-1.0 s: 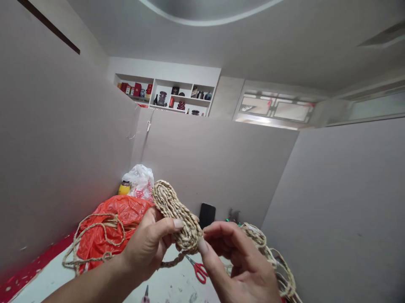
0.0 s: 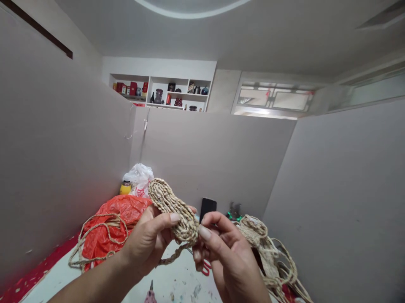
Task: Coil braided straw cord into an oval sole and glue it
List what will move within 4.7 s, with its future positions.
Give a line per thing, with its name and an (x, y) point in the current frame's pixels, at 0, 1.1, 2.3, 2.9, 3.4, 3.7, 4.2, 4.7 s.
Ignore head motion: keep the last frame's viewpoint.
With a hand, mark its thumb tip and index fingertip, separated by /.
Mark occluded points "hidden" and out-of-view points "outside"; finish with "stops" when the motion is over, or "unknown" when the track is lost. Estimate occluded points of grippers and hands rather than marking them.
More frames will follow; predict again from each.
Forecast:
oval sole of braided straw cord: (174, 211) (182, 203) (180, 236) (175, 236) (174, 234) (174, 233) (178, 232) (177, 232)
left hand: (180, 214)/(186, 206) (181, 213)/(183, 195) (194, 232)/(186, 225) (190, 217)/(187, 214) (186, 211)/(187, 204) (183, 209)/(184, 203) (180, 206)/(182, 196) (186, 215)/(186, 204)
right hand: (201, 226)/(202, 228) (199, 217)/(197, 215) (193, 238)/(192, 238) (194, 229)/(193, 225) (192, 229)/(185, 219) (189, 230)/(184, 216) (185, 227)/(185, 210) (186, 227)/(186, 210)

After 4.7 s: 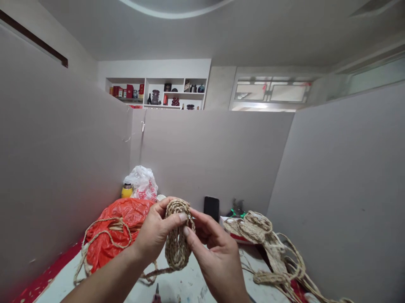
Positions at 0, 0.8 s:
left hand: (186, 216)/(185, 206) (173, 201)/(179, 184)

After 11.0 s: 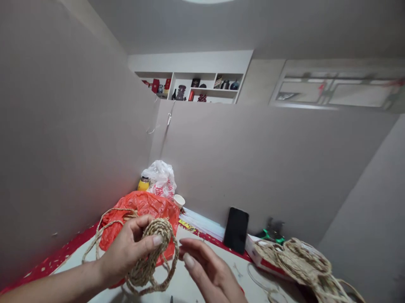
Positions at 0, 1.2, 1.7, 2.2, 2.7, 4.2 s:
oval sole of braided straw cord: (151, 252) (166, 254) (167, 257) (166, 262) (166, 264) (164, 256)
left hand: (165, 237)/(161, 239) (177, 233)/(175, 234) (178, 233)/(175, 236) (178, 234)/(176, 238) (179, 235)/(177, 241) (178, 235)/(174, 229)
right hand: (185, 251)/(177, 247) (188, 248)/(184, 262) (182, 250)/(183, 266) (182, 252)/(182, 265) (181, 250)/(182, 264) (172, 268)/(163, 267)

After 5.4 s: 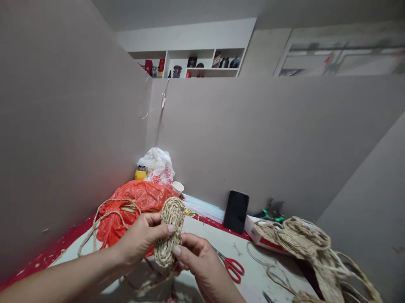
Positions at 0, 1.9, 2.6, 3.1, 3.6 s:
oval sole of braided straw cord: (169, 232) (167, 219) (166, 222) (175, 243) (174, 237)
pink hot glue gun: (173, 298) (274, 282) (263, 240) (239, 267) (219, 289)
left hand: (177, 227)/(176, 232) (172, 224)/(175, 223) (173, 222)/(173, 226) (182, 236)/(185, 232) (179, 228)/(181, 226)
right hand: (172, 247)/(167, 247) (228, 263)/(226, 273) (217, 245)/(220, 255) unknown

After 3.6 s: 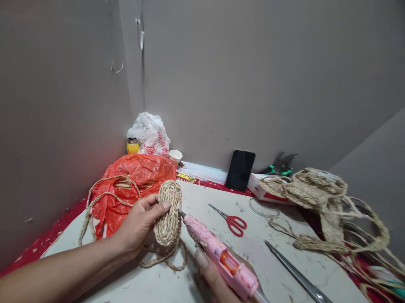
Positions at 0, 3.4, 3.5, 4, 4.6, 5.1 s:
oval sole of braided straw cord: (168, 213) (169, 211) (168, 211) (140, 182) (119, 223) (122, 241)
pink hot glue gun: (221, 257) hidden hidden hidden outside outside
left hand: (173, 203)/(176, 199) (171, 205)/(176, 203) (171, 203)/(176, 202) (142, 174)/(149, 167) (114, 213)/(142, 193) (121, 234)/(142, 227)

